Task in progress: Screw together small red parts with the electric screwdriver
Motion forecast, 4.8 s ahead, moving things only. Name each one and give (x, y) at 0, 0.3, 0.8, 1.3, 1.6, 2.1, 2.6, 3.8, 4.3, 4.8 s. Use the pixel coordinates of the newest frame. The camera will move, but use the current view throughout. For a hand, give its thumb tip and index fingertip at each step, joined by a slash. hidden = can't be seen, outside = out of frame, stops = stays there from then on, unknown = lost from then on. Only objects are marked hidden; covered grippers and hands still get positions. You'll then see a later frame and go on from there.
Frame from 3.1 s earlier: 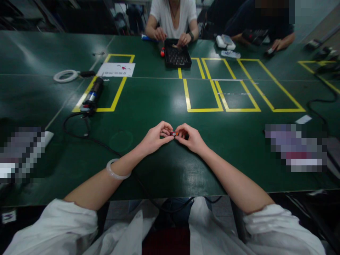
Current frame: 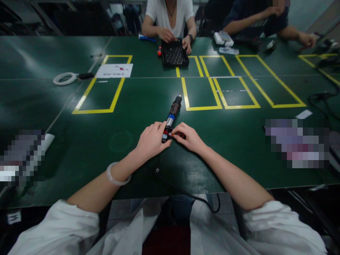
black and blue corded electric screwdriver: (172, 117) (174, 117) (175, 116) (140, 106) (113, 98) (96, 93) stops
small red part with metal end: (170, 134) (170, 134) (170, 133) (135, 121) (112, 112) (98, 105) (111, 100) (173, 133) stops
left hand: (169, 139)/(167, 124) (171, 138)/(168, 124) (169, 136)/(165, 121) (138, 123)/(130, 110) (116, 113)/(106, 105) (103, 107)/(92, 100) (116, 103)/(113, 101) (174, 135)/(172, 135) (174, 136)/(171, 132) (173, 136)/(170, 132)

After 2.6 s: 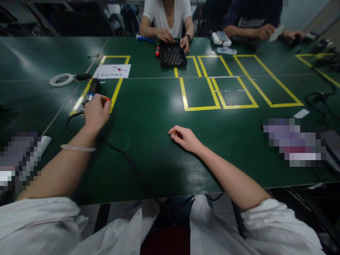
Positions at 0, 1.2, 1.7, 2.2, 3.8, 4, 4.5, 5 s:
black and blue corded electric screwdriver: (92, 94) (92, 94) (92, 94) (92, 94) (92, 94) (92, 94) (92, 95) (110, 100)
small red part with metal end: (109, 101) (171, 134) stops
left hand: (113, 104)/(110, 102) (172, 135)/(170, 135) (172, 137)/(170, 133) (171, 136)/(169, 132) (145, 113)/(144, 105) (111, 108)/(94, 94) (103, 108)/(91, 105) (122, 117)/(112, 111)

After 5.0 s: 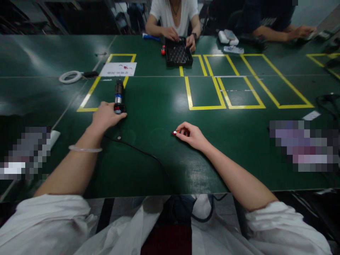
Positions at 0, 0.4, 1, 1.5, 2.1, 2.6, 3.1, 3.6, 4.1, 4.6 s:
black and blue corded electric screwdriver: (119, 96) (159, 109) (173, 116) (173, 116) (163, 111) (113, 95) (83, 93) stops
small red part with metal end: (174, 132) (175, 131) (173, 132) (174, 133) (162, 128) (115, 110) (88, 107) (82, 101) (171, 127) (176, 132)
left hand: (128, 114)/(118, 108) (161, 129)/(155, 117) (172, 138)/(169, 124) (175, 137)/(170, 123) (163, 131)/(159, 116) (120, 111)/(109, 105) (94, 106)/(81, 102) (90, 101)/(80, 102) (173, 127)/(176, 120) (175, 127)/(175, 133)

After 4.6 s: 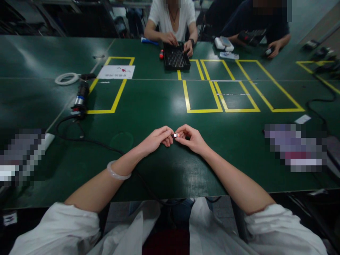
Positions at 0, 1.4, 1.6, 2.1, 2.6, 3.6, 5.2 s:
black and blue corded electric screwdriver: (81, 98) (81, 98) (81, 98) (83, 98) (85, 98) (176, 117) (139, 107)
small red part with metal end: (174, 135) (174, 135) (174, 135) (174, 136) (173, 136) (176, 134) (133, 121)
left hand: (174, 131)/(173, 136) (174, 137)/(174, 134) (161, 123)/(161, 119) (98, 111)/(80, 109) (99, 111)/(84, 112) (171, 139)/(170, 124) (138, 122)/(129, 114)

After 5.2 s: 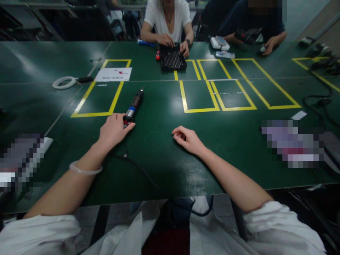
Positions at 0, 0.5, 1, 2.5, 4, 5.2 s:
black and blue corded electric screwdriver: (132, 108) (86, 97) (81, 98) (81, 98) (81, 98) (87, 98)
small red part with metal end: (130, 123) (89, 110) hidden (172, 133) stops
left hand: (135, 124)/(126, 116) (94, 109)/(78, 106) unknown

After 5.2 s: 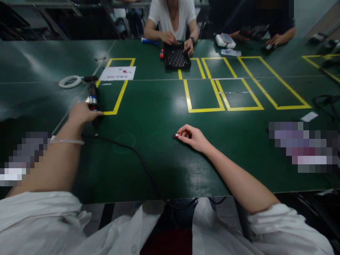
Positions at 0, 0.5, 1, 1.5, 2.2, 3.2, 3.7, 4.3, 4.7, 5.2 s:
black and blue corded electric screwdriver: (93, 97) (153, 111) (179, 120) (179, 120) (172, 117) (99, 97) stops
small red part with metal end: (176, 135) (177, 135) (178, 137) (177, 136) (167, 132) (98, 110) (134, 107) (176, 137) stops
left hand: (106, 111)/(92, 110) (155, 131)/(150, 117) (175, 142)/(174, 127) (175, 143)/(173, 127) (168, 135)/(165, 120) (103, 112)/(92, 105) (133, 105)/(134, 103) (176, 130)/(180, 129) (178, 136)/(177, 138) (178, 139)/(176, 137)

